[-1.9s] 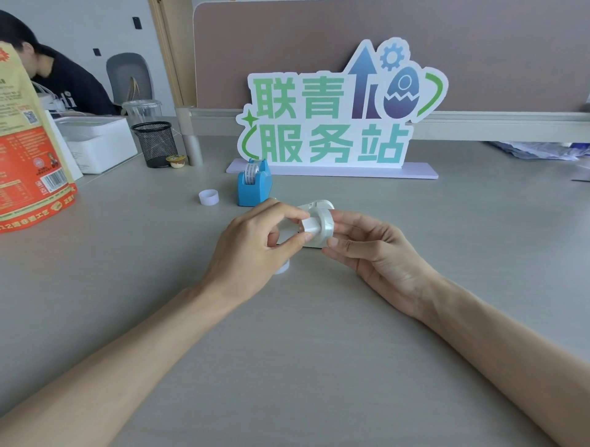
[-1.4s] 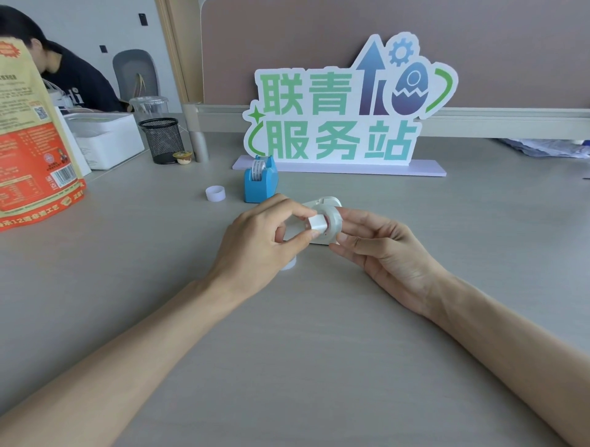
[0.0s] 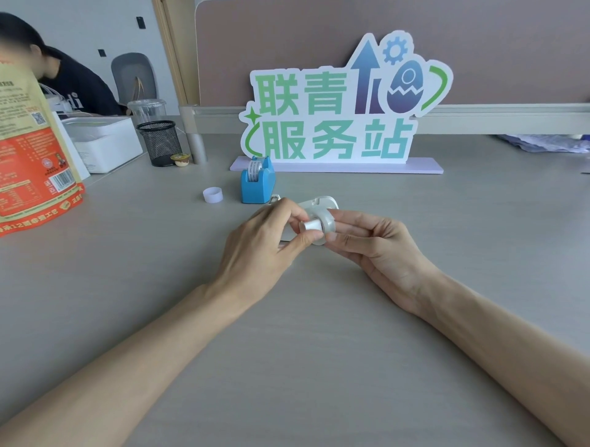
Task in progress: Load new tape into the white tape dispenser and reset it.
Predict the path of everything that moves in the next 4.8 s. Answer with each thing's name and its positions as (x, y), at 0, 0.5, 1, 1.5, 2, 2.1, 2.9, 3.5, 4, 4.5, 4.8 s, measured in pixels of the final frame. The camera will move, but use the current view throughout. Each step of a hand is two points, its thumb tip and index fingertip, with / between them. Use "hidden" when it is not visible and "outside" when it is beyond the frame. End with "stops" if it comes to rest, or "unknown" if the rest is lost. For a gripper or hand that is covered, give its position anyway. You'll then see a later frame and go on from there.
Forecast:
white plastic spindle: (313, 225) (313, 221) (312, 223) (312, 225) (313, 224) (313, 224) (313, 226) (312, 220) (316, 222) (329, 216) (332, 212)
left hand: (318, 231)/(305, 222) (313, 222)/(302, 224) (314, 225)/(305, 227) (315, 225)/(307, 229) (313, 223)/(306, 229) (314, 223)/(305, 229) (311, 224)/(305, 232) (314, 221)/(308, 218) (329, 223)/(320, 220) (310, 213)/(324, 220) (316, 221)/(332, 214)
right hand: (329, 240)/(318, 217) (331, 233)/(322, 214) (326, 235)/(321, 217) (322, 239)/(321, 217) (323, 237)/(323, 214) (325, 236)/(324, 214) (325, 238)/(325, 215) (327, 231)/(321, 209) (321, 242)/(327, 217) (324, 227)/(330, 210) (328, 223)/(325, 196)

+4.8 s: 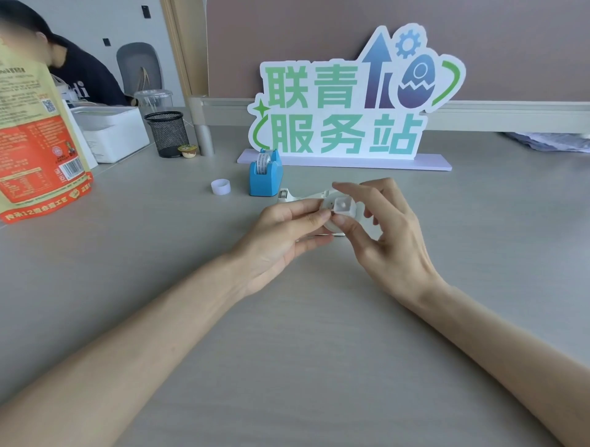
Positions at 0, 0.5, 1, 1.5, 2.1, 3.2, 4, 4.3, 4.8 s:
clear tape roll: (338, 211) (330, 214) (329, 207) (326, 205) (328, 208) (334, 217) (333, 211) (337, 216) (345, 211)
white plastic spindle: (343, 206) (337, 213) (337, 212) (333, 208) (335, 210) (333, 221) (332, 216) (335, 221) (348, 210)
left hand: (327, 214)/(342, 208) (322, 216)/(336, 205) (319, 215)/(332, 204) (317, 212)/(331, 203) (321, 215)/(334, 203) (326, 219)/(327, 218) (324, 210)/(327, 208) (326, 214)/(337, 203) (344, 235)/(334, 196)
right hand: (338, 216)/(337, 189) (339, 219)/(339, 204) (335, 222)/(337, 208) (331, 213)/(333, 210) (329, 218)/(331, 207) (332, 226)/(341, 219) (330, 219)/(342, 216) (351, 204)/(324, 214) (352, 210)/(335, 206)

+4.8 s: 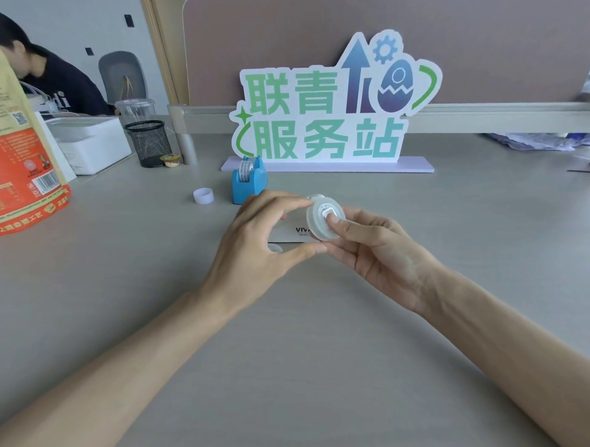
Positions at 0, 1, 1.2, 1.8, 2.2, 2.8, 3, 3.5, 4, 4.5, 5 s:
clear tape roll: (325, 218) (321, 211) (319, 201) (306, 192) (303, 198) (308, 200) (308, 201) (306, 201) stops
white plastic spindle: (328, 217) (322, 213) (319, 203) (306, 194) (304, 200) (306, 206) stops
left hand: (325, 242)/(313, 203) (294, 217)/(302, 215) (290, 207)/(297, 201) (285, 189)/(291, 186) (285, 191)/(282, 179) (294, 192)/(301, 189) (289, 191)/(296, 185) (289, 193)/(291, 183) (281, 189)/(275, 174) (243, 188)/(234, 178) (233, 197)/(218, 185)
right hand: (331, 217)/(315, 213) (323, 211)/(327, 196) (327, 200)/(328, 186) (320, 190)/(318, 180) (320, 196)/(315, 184) (328, 205)/(310, 188) (329, 205)/(311, 190) (329, 206)/(309, 197) (326, 201)/(307, 196) stops

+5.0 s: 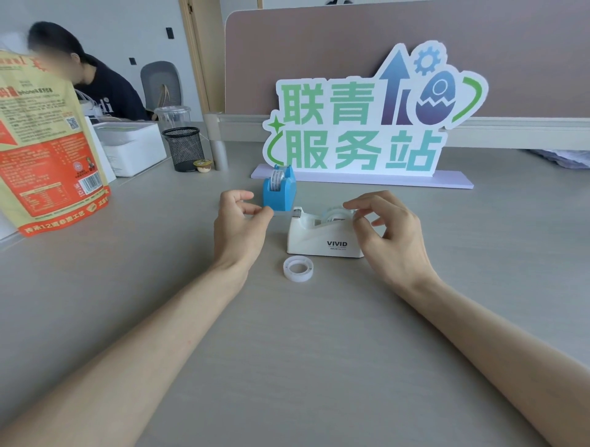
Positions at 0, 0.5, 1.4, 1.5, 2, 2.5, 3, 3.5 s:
white tape dispenser: (325, 237) (325, 237) (329, 225) (330, 230) (327, 209) (322, 193) stops
clear tape roll: (336, 218) (336, 218) (337, 214) (333, 217) (327, 198) (322, 183) stops
small white tape ring: (298, 268) (298, 268) (298, 268) (298, 268) (298, 268) (298, 268) (298, 268) (345, 223)
left hand: (265, 207)/(251, 193) (281, 224)/(278, 210) (293, 224)/(305, 226) (295, 221)/(308, 222) (308, 212)/(318, 220) (304, 205)/(312, 210) (288, 220)/(308, 207) (288, 218)/(309, 204)
right hand: (363, 215)/(345, 209) (361, 218)/(344, 209) (320, 253)/(342, 196) (325, 257)/(344, 195) (311, 228)/(332, 212) (305, 208)/(330, 200) (302, 257)/(309, 232) (338, 224)/(345, 209)

